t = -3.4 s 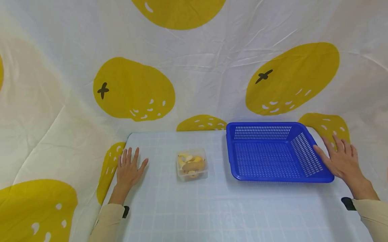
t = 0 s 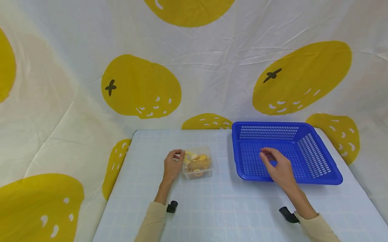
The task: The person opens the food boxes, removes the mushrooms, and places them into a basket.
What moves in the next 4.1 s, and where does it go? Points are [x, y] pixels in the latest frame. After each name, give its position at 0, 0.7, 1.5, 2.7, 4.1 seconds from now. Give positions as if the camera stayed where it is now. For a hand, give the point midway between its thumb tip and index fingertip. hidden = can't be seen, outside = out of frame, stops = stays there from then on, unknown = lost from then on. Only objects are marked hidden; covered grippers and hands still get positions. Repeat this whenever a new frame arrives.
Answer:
left hand: [182, 152] [182, 153] [182, 154] [187, 166] [188, 165]
right hand: [263, 155] [234, 159] [207, 170] [198, 178] [197, 172]

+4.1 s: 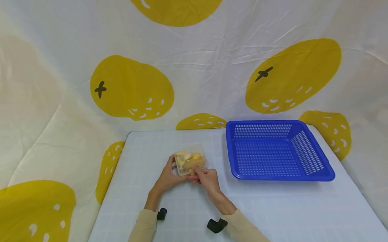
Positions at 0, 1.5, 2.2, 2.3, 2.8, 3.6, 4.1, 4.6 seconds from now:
left hand: [183, 166] [182, 166] [174, 158] stops
right hand: [191, 173] [198, 149] [197, 145] [196, 143] [195, 134] [196, 134] [194, 138] [187, 156]

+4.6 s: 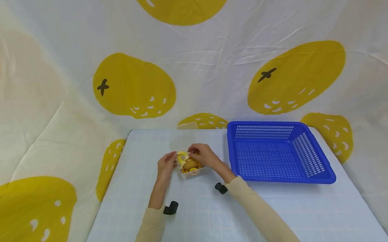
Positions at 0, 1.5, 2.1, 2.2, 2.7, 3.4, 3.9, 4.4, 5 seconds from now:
thick brown mushroom: [193, 164] [215, 151] [235, 143] [238, 143] [244, 142] [241, 152] stops
right hand: [188, 155] [209, 148] [234, 138] [236, 137] [242, 139] [241, 147] [242, 147] [236, 139] [218, 139]

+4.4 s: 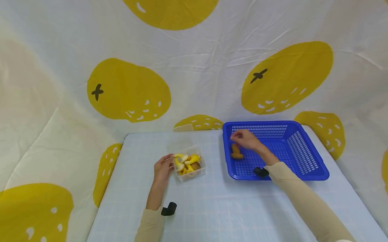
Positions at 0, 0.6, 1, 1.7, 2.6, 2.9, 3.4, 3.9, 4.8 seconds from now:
yellow mushroom with pale stem: [193, 159] [193, 159] [193, 159] [191, 161] [194, 158] [197, 156] [209, 149] [226, 145] [248, 143]
right hand: [232, 140] [213, 140] [200, 146] [186, 159] [188, 156] [193, 152] [207, 145] [226, 139] [248, 138]

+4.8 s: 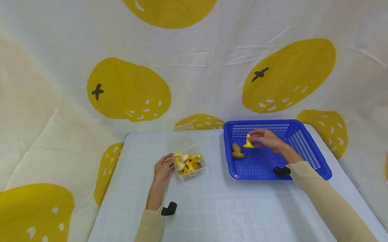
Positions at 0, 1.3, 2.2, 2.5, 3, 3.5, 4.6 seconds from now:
right hand: [249, 137] [245, 144] [235, 137] [228, 138] [213, 143] [196, 148] [182, 159]

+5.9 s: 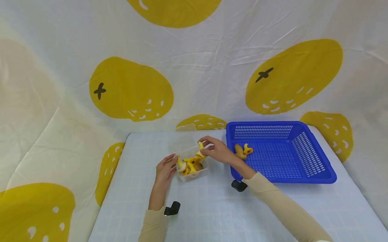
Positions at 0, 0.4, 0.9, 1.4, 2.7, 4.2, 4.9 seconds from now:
yellow mushroom with pale stem: [201, 151] [215, 146] [233, 144] [245, 150] [253, 162] [257, 159] [257, 159]
right hand: [199, 148] [214, 143] [233, 141] [246, 148] [250, 158] [206, 149] [188, 163]

